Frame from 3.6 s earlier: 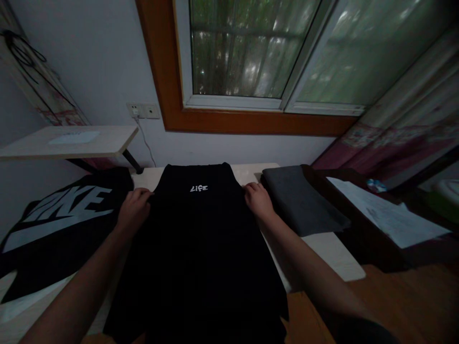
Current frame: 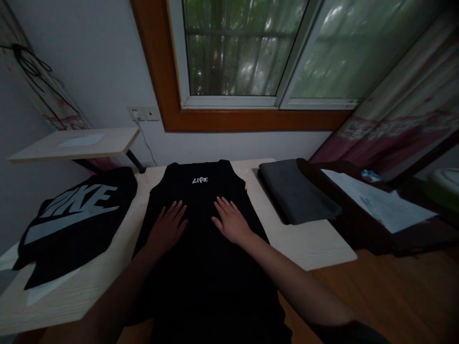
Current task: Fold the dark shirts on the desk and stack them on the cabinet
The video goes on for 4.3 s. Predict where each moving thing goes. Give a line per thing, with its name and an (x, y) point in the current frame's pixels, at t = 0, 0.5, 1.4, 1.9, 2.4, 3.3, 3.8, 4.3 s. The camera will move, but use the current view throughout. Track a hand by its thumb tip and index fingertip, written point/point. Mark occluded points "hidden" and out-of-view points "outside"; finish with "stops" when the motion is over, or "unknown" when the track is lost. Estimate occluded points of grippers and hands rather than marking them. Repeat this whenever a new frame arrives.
black sleeveless shirt with yellow and white print: (201, 228) (202, 228) (202, 215) stops
left hand: (186, 222)/(187, 208) (164, 229)/(167, 215) (166, 209)/(169, 196) (159, 228)/(162, 215) (147, 237)/(149, 224) (153, 238)/(154, 238) (155, 238)/(156, 238) (167, 241)/(171, 236)
right hand: (213, 219)/(214, 204) (249, 214)/(246, 202) (244, 197)/(242, 188) (254, 211)/(251, 202) (261, 216)/(257, 207) (261, 214)/(260, 215) (263, 214)/(261, 215) (257, 222)/(255, 222)

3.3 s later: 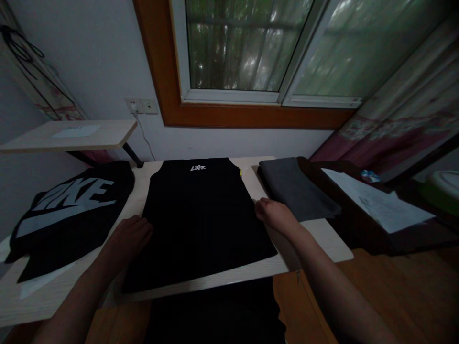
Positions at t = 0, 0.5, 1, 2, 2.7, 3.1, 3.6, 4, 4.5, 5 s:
left hand: (150, 233)/(151, 234) (152, 233)/(153, 234) (164, 237)/(168, 232) (172, 232)/(174, 233) (172, 233)/(174, 234) (172, 233)/(175, 235) (184, 231)/(188, 216) (187, 231)/(189, 214) (182, 232)/(184, 214) (151, 232)/(157, 215)
right hand: (259, 211)/(259, 212) (261, 211)/(260, 212) (256, 219)/(253, 219) (260, 218)/(257, 218) (269, 225)/(264, 226) (273, 225)/(269, 226) (263, 221)/(260, 222) (213, 207)/(214, 192) (240, 203)/(244, 191) (244, 205)/(247, 193)

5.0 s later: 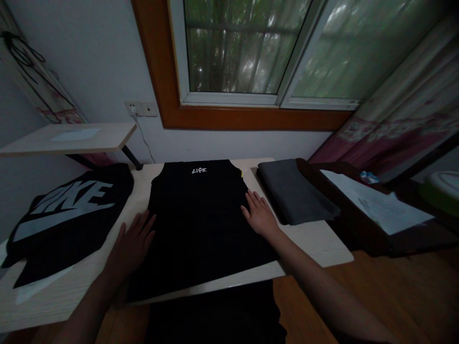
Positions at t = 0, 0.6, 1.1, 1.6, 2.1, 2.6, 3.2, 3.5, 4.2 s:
black sleeveless shirt with yellow and white print: (202, 214) (202, 214) (202, 214) (202, 214) (202, 214) (202, 215) (202, 215) (201, 216) (199, 224)
left hand: (150, 235)/(156, 218) (137, 237)/(146, 226) (187, 215)/(187, 202) (193, 214)/(194, 201) (167, 218)/(169, 205) (146, 220)/(154, 208) (141, 223)/(149, 223) (138, 226)/(146, 229) (138, 224)/(144, 223)
right hand: (243, 207)/(246, 195) (244, 208)/(246, 195) (244, 208)/(246, 196) (244, 208)/(246, 195) (244, 208)/(246, 196) (250, 206)/(249, 196) (256, 202)/(254, 198) (257, 208)/(253, 199) (258, 211)/(250, 196)

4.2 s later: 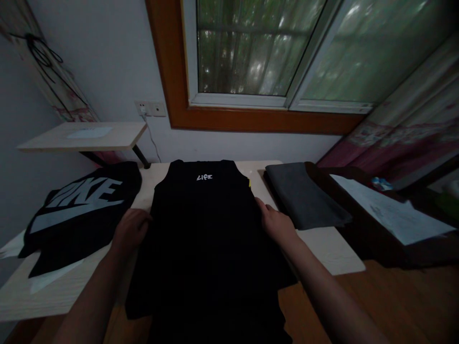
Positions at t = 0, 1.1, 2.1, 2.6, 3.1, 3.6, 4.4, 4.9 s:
black sleeveless shirt with yellow and white print: (205, 225) (205, 226) (204, 229) (204, 229) (204, 231) (204, 231) (203, 234) (203, 238)
left hand: (146, 222)/(151, 221) (143, 224)/(149, 229) (143, 226)/(149, 228) (143, 224)/(150, 225) (144, 229)/(146, 234) (143, 223)/(150, 223) (144, 222)/(151, 219) (144, 225)/(148, 227)
right hand: (265, 214)/(257, 199) (255, 205)/(249, 195) (256, 208)/(253, 200) (255, 204)/(251, 197) (257, 209)/(252, 204) (254, 204)/(252, 201) (253, 206)/(250, 199) (256, 211)/(251, 206)

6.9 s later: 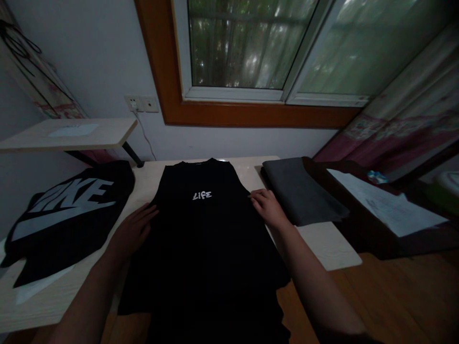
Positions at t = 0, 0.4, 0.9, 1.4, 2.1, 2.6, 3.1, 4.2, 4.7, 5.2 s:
black sleeveless shirt with yellow and white print: (202, 238) (202, 238) (203, 238) (204, 238) (204, 237) (204, 235) (204, 231) (205, 231) (200, 231) (178, 238)
left hand: (150, 225)/(160, 212) (152, 225)/(160, 213) (150, 222)/(158, 211) (151, 223)/(159, 212) (165, 214)/(172, 208) (227, 181)/(232, 177) (242, 174)/(240, 175) (227, 172)/(228, 170) (203, 161)/(206, 151) (176, 162)/(178, 151)
right hand: (252, 200)/(247, 198) (253, 200)/(250, 198) (251, 195)/(249, 189) (255, 197)/(255, 191) (252, 197)/(254, 198) (250, 198)/(250, 198) (246, 199)/(245, 199) (240, 204)/(237, 203) (220, 202)/(215, 198) (166, 209)/(160, 201)

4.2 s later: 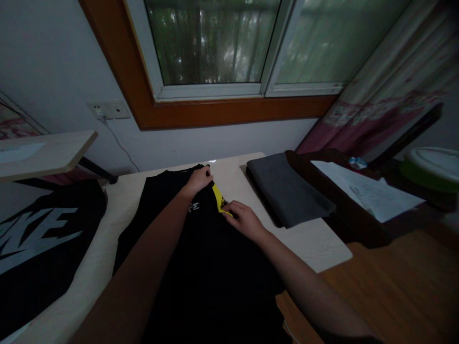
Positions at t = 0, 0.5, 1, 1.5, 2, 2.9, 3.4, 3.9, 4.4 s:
black sleeveless shirt with yellow and white print: (190, 248) (182, 253) (157, 265) (154, 264) (154, 263) (157, 260) (157, 261) (175, 246) (174, 246)
left hand: (211, 177)/(212, 175) (181, 171)/(184, 158) (150, 175)/(152, 162) (147, 177)/(149, 168) (145, 181)/(145, 172) (141, 205)/(138, 194) (137, 221)/(135, 207) (153, 204)/(151, 196) unknown
right hand: (225, 215)/(221, 213) (200, 219)/(194, 215) (137, 238)/(130, 228) (130, 236)/(123, 229) (121, 243)/(115, 237) (168, 227)/(161, 218) (179, 215)/(179, 202) (197, 198)/(195, 189) (172, 228)/(177, 228)

